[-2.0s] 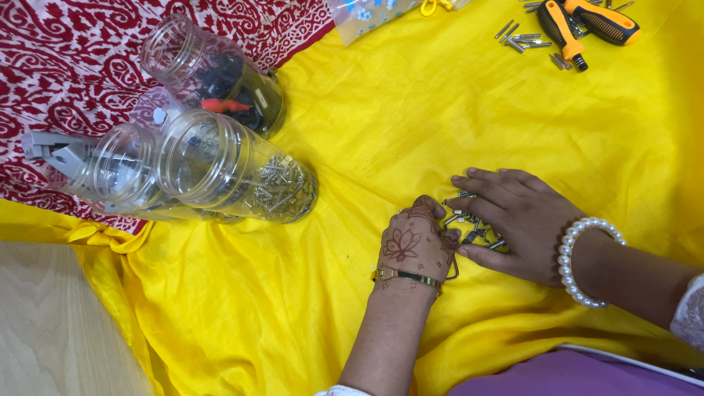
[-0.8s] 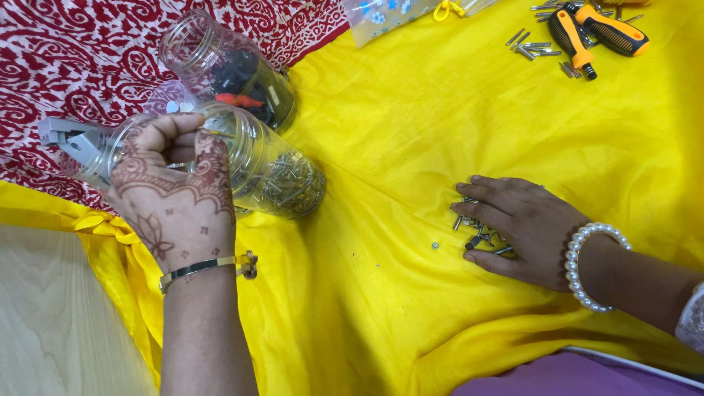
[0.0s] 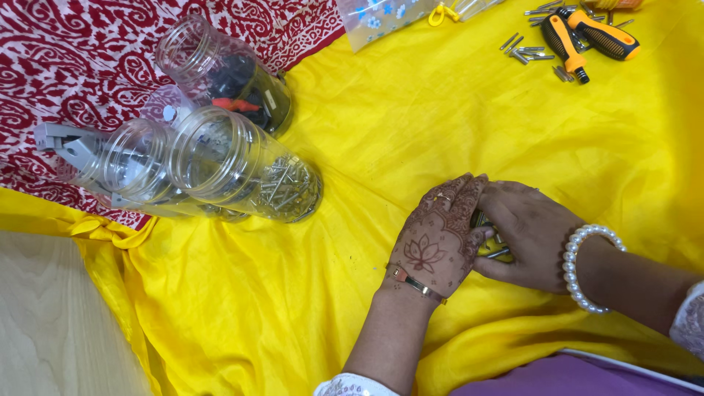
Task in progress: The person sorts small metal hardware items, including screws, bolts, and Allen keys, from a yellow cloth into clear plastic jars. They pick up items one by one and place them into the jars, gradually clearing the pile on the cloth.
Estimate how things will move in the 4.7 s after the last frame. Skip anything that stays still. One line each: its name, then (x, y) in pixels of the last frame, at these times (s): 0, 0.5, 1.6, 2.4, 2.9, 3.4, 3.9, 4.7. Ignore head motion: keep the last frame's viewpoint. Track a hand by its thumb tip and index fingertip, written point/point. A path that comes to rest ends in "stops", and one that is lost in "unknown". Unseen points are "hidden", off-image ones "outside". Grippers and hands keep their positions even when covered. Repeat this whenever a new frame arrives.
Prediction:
long bolt with small hardware: hidden hidden hidden hidden hidden hidden (458, 220) (302, 142)
left hand: (489, 233)/(479, 182) (451, 220)/(457, 194) (432, 208)/(435, 200) (230, 144)/(228, 125) (447, 210)/(441, 177) (461, 234)/(457, 206) (452, 230)/(449, 221) (304, 173)/(294, 162)
right hand: (477, 263)/(466, 195) (479, 258)/(460, 203) (476, 258)/(457, 212) (476, 258)/(454, 210) stops

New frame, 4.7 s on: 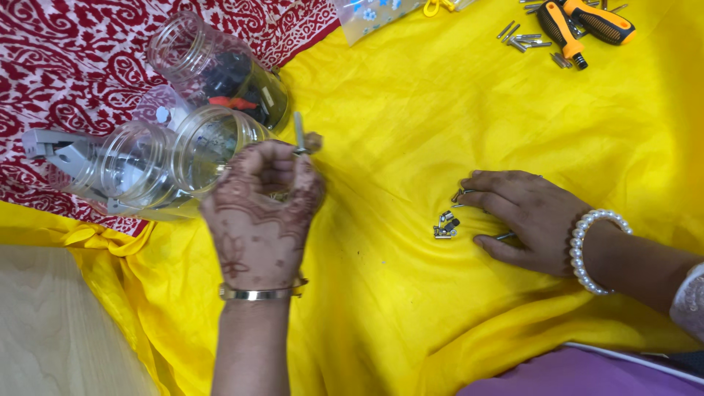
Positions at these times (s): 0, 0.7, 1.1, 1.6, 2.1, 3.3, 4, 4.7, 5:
pinch of small screws: hidden hidden hidden hidden hidden (404, 210) (351, 177) hidden hidden
left hand: (305, 168)/(295, 158) (242, 163)/(230, 147) (461, 219)/(455, 186) (485, 211)/(482, 170) (458, 218)/(446, 188) (409, 211)/(409, 198) (361, 177)/(364, 159) (223, 131)/(218, 117) (345, 167)/(347, 147)
right hand: (480, 241)/(459, 195) (485, 238)/(464, 192) (485, 242)/(474, 186) (500, 234)/(491, 187) (505, 227)/(506, 171) (454, 201)/(439, 180) (426, 209)/(410, 180) (441, 215)/(431, 165) (448, 215)/(447, 158)

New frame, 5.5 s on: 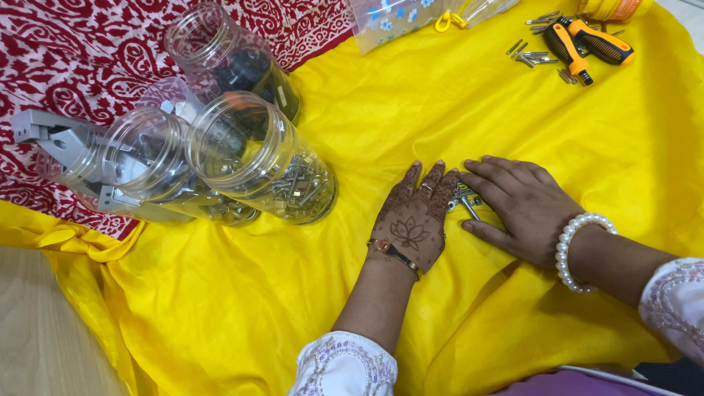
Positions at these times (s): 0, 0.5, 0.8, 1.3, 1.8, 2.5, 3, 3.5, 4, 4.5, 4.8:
small silver screw: hidden hidden hidden (374, 136) (244, 120) hidden hidden hidden hidden hidden hidden
bunch of silver bolts: hidden hidden hidden hidden hidden hidden hidden (447, 210) (410, 174) (235, 105) (234, 123)
left hand: (436, 223)/(448, 178) (437, 222)/(442, 191) (435, 218)/(436, 198) (367, 150)/(367, 129) (252, 132)/(241, 112) (453, 212)/(451, 177) (458, 219)/(463, 192) (451, 214)/(451, 204) (415, 183)/(411, 170) (258, 116)/(240, 101) (252, 136)/(236, 120)

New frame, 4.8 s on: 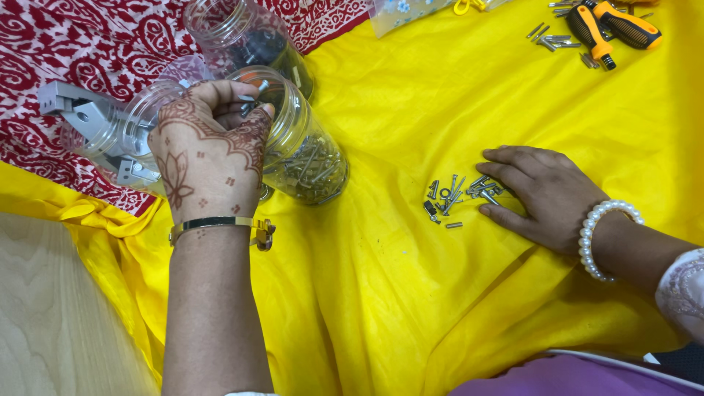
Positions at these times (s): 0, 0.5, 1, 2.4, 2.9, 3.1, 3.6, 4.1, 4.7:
silver screw: hidden hidden hidden hidden (445, 189) (433, 132) (275, 78) hidden hidden
left hand: (269, 111)/(254, 95) (393, 145)/(391, 124) (467, 212)/(471, 185) (425, 214)/(435, 199) (429, 203)/(437, 192) (412, 158)/(422, 146) (265, 109)/(266, 92) (339, 128)/(344, 100) (469, 227)/(462, 192)

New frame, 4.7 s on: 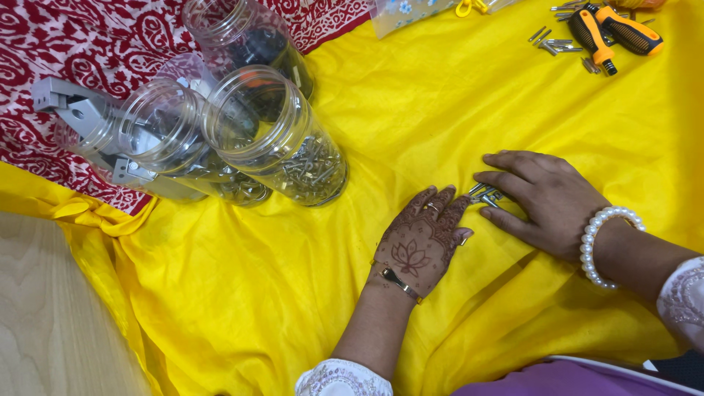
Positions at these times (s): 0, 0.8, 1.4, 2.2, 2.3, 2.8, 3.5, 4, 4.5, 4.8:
thin silver nail: hidden hidden hidden (409, 198) (397, 170) (254, 93) hidden hidden hidden hidden
left hand: (471, 233)/(464, 197) (415, 227)/(435, 208) (415, 235)/(426, 217) (405, 199)/(405, 190) (394, 174)/(394, 164) (261, 97)/(256, 74) (356, 182)/(370, 148) (415, 244)/(419, 216) (403, 250)/(407, 236) (399, 249)/(398, 243)

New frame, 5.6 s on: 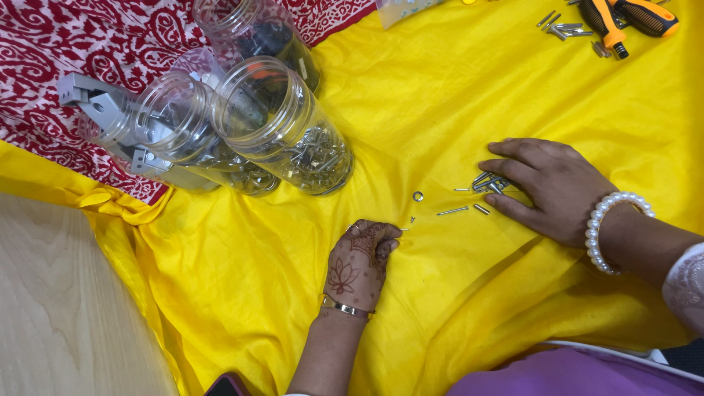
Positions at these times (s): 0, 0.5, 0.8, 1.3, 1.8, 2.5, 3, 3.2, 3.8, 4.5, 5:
left hand: (392, 242)/(396, 232) (384, 244)/(385, 232) (379, 235)/(379, 222) (253, 109)/(251, 92) (412, 201)/(417, 172) (413, 236)/(422, 217) (401, 242)/(400, 232) (399, 237)/(393, 238) (299, 138)/(293, 132) (393, 240)/(388, 230) (390, 238)/(377, 226)

